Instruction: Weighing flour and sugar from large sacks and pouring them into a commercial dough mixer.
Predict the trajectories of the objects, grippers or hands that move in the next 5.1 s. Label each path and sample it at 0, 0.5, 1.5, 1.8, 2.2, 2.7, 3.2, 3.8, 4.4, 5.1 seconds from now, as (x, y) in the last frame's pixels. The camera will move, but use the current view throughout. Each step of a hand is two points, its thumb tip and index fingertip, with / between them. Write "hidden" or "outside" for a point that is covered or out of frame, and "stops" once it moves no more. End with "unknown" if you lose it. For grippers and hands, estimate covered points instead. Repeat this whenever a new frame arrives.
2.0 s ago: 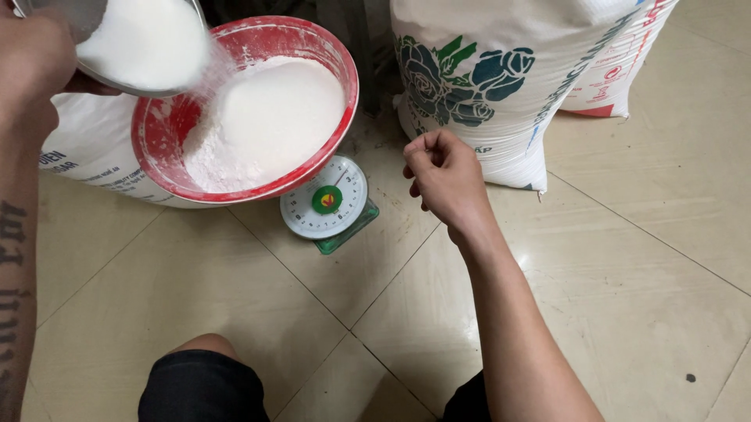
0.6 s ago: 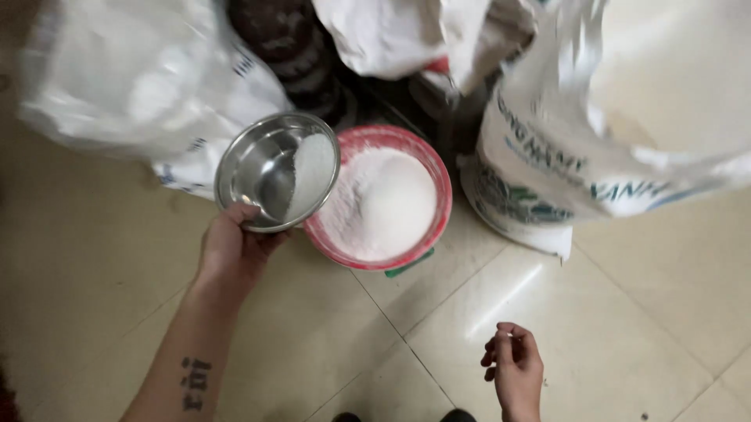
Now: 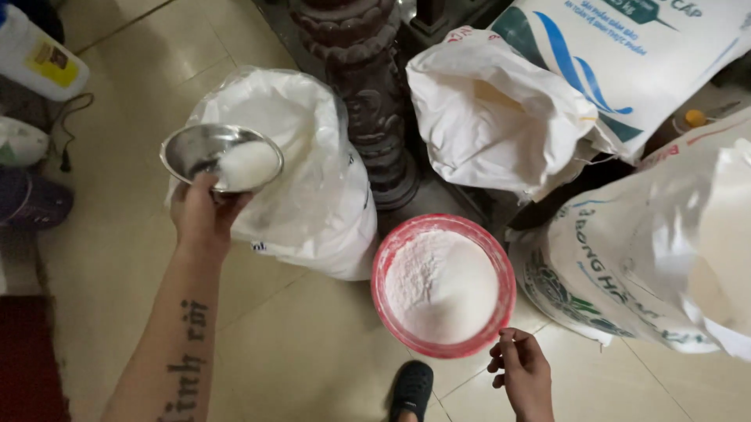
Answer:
red plastic basin: (444, 285) (444, 285) (484, 347) outside hidden hidden hidden hidden hidden hidden
left hand: (213, 180)/(203, 173) (377, 214)/(374, 205) (397, 305)/(406, 284) (532, 344)/(536, 320) unknown
right hand: (505, 336)/(498, 337) (508, 302)/(509, 304) outside outside unknown

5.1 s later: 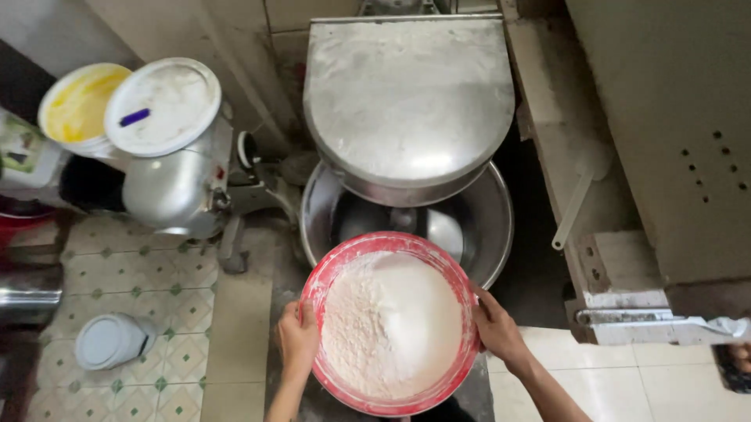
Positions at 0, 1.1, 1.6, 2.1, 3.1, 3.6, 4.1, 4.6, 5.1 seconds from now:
red plastic basin: (391, 324) (363, 341) (367, 333) (375, 308) (495, 396) outside outside outside outside
left hand: (309, 302)/(306, 308) (299, 292)/(294, 295) (306, 248)/(296, 241) (320, 251)/(311, 247) (429, 308)/(424, 298) outside outside outside outside
right hand: (477, 307)/(470, 284) (429, 320)/(436, 322) (449, 320)/(452, 324) (435, 280)/(448, 295) outside outside outside unknown

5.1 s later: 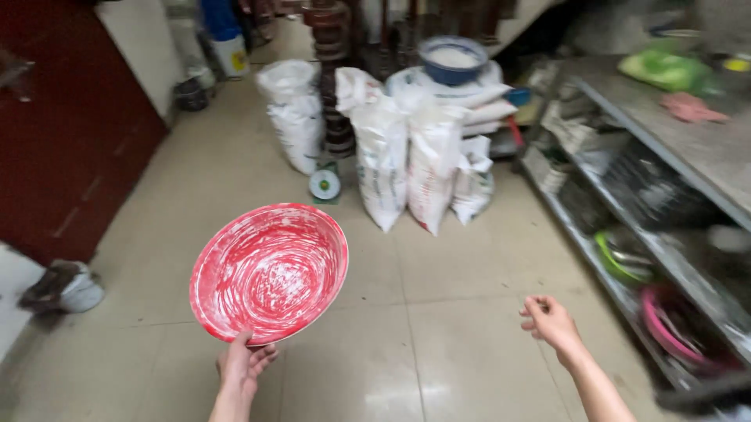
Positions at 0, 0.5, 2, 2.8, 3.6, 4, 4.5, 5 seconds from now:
red plastic basin: (270, 274) (246, 188) (320, 120) stops
translucent plastic scoop bowl: hidden hidden hidden (375, 96) (386, 119) (388, 120) (393, 133) (388, 133)
left hand: (246, 334)/(253, 337) (231, 233)/(232, 238) (311, 143)/(313, 146) (334, 97)/(334, 96) (388, 125)/(379, 120) (391, 132)/(390, 116) (390, 141)/(402, 135) (386, 134)/(395, 133)
right hand: (530, 302)/(528, 305) (411, 153)/(412, 159) (378, 104)/(384, 106) (400, 103)/(402, 107) (402, 101)/(400, 110) (403, 105)/(397, 109) (405, 108)/(397, 114) (403, 109)/(397, 115)

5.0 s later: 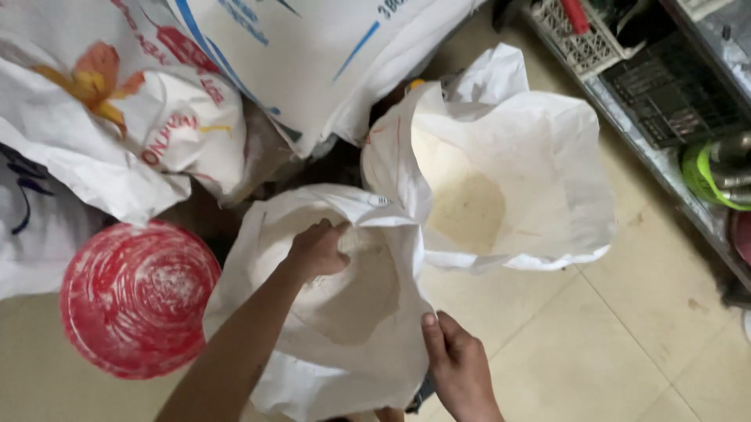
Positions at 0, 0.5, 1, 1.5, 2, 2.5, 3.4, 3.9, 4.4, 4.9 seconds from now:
translucent plastic scoop bowl: (340, 250) (347, 288) (366, 297) (354, 314) (264, 332) (80, 367) (133, 319) (80, 378) (215, 350) (338, 257)
left hand: (339, 258)/(345, 223) (352, 279)/(350, 265) (333, 295)/(340, 266) (313, 348)/(312, 308) (196, 385)/(215, 341) outside/(40, 385) (155, 326)/(107, 298) (65, 385)/outside (170, 398)/(141, 362) (350, 291)/(366, 243)
right hand: (427, 321)/(416, 340) (417, 320)/(420, 350) (423, 327)/(422, 354) (473, 380)/(474, 390) (391, 402)/(395, 399) outside outside outside outside (437, 375)/(452, 398)

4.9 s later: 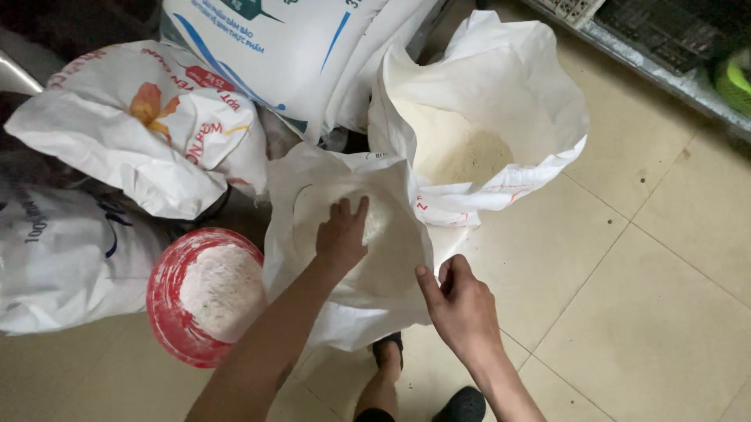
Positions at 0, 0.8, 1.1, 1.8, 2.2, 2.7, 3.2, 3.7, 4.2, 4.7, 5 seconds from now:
translucent plastic scoop bowl: (340, 215) (331, 233) (334, 216) (368, 242) (380, 255) (367, 240) (316, 257) (165, 333) (196, 325) (182, 335) (175, 339)
left hand: (357, 245)/(363, 198) (352, 253)/(323, 225) (368, 236)/(329, 212) (372, 250)/(366, 232) (364, 254)/(365, 230) (334, 266)/(328, 234) (269, 302)/(281, 284) (126, 386)/(139, 362) (174, 330)/(140, 344) (166, 336)/(130, 329) (162, 339)/(124, 333)
right hand: (422, 272)/(441, 292) (417, 258)/(420, 286) (412, 261)/(420, 289) (414, 259)/(426, 290) (414, 265)/(411, 287) (470, 334)/(472, 351) (438, 367)/(438, 381) (339, 381)/(342, 393) (368, 373)/(368, 381) (393, 389)/(393, 395) (401, 396)/(401, 401)

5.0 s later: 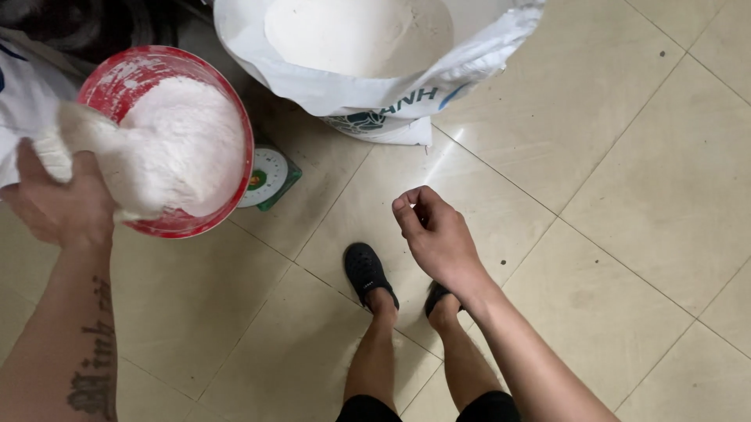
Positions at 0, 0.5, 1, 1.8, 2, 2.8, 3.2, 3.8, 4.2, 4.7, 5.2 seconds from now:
translucent plastic scoop bowl: (103, 162) (86, 172) (93, 189) (11, 195) outside (290, 3) outside outside outside outside outside
left hand: (81, 157)/(20, 143) (47, 169)/(3, 174) (45, 191)/(17, 192) outside outside outside outside outside outside outside outside
right hand: (399, 205)/(399, 216) (378, 211)/(379, 221) (366, 209)/(369, 220) (399, 195)/(396, 211) (467, 176)/(459, 198) outside outside outside outside outside outside

